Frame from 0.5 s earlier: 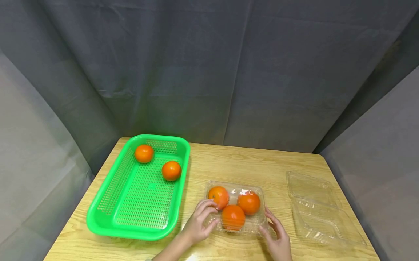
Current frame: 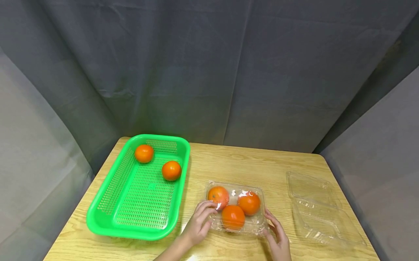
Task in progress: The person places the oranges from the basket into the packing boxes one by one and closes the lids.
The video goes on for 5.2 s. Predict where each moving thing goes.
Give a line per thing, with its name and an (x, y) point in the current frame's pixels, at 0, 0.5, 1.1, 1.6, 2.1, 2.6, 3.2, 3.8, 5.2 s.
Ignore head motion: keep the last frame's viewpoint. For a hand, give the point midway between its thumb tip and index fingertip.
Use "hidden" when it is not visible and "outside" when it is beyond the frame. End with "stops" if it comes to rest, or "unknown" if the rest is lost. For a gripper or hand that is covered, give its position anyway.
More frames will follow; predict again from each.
clear plastic box with three oranges: (235, 208) (235, 208) (235, 208) (235, 208) (235, 209) (235, 209) (235, 209) (234, 208) (233, 195)
left hand: (220, 213) (212, 208) (210, 219) (210, 223) (210, 224) (210, 223) (212, 209) (223, 213) (225, 198)
right hand: (268, 219) (272, 219) (267, 232) (268, 232) (268, 232) (268, 231) (271, 218) (258, 219) (255, 203)

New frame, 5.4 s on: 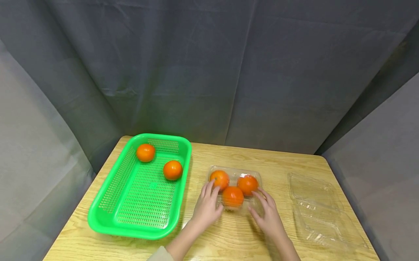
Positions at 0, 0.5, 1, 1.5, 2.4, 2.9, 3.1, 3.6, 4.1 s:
clear plastic box with three oranges: (234, 190) (233, 179) (232, 170) (229, 162) (228, 156) stops
left hand: (226, 194) (227, 182) (226, 171) (224, 163) (223, 157) (222, 157) (222, 157) (221, 158) (231, 165)
right hand: (256, 198) (253, 187) (252, 176) (249, 167) (247, 161) (247, 161) (247, 161) (251, 163) (263, 172)

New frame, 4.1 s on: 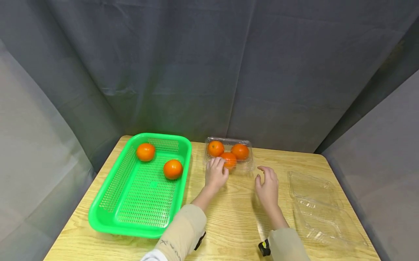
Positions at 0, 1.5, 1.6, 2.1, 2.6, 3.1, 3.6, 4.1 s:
clear plastic clamshell box: (321, 209) (321, 209) (321, 209) (320, 209) (318, 211) (311, 211) (304, 210) (294, 212)
left hand: (231, 164) (291, 206) (292, 207) (303, 217) (304, 220) (294, 222) (289, 223) (280, 226)
right hand: (262, 171) (352, 213) (354, 214) (363, 225) (358, 230) (348, 231) (341, 228) (332, 228)

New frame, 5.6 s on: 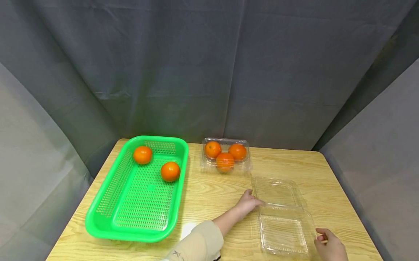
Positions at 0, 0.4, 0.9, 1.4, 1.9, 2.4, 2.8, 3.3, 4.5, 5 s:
clear plastic clamshell box: (282, 216) (282, 215) (283, 211) (272, 202) (255, 195) (241, 192) (235, 188) (229, 184) stops
left hand: (263, 195) (266, 196) (266, 192) (255, 187) (241, 182) (227, 182) (220, 180) (215, 178) (213, 177) (212, 175)
right hand: (320, 232) (319, 232) (317, 231) (304, 221) (286, 213) (272, 207) (264, 204) (258, 200) (254, 194) (254, 193)

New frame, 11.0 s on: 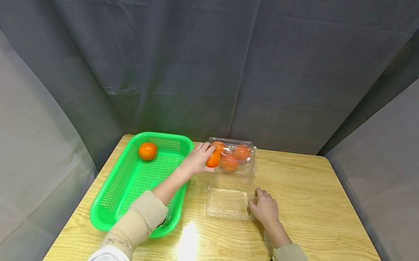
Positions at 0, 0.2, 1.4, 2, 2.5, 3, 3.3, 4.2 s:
orange: hidden (219, 162) (240, 181) (243, 193) stops

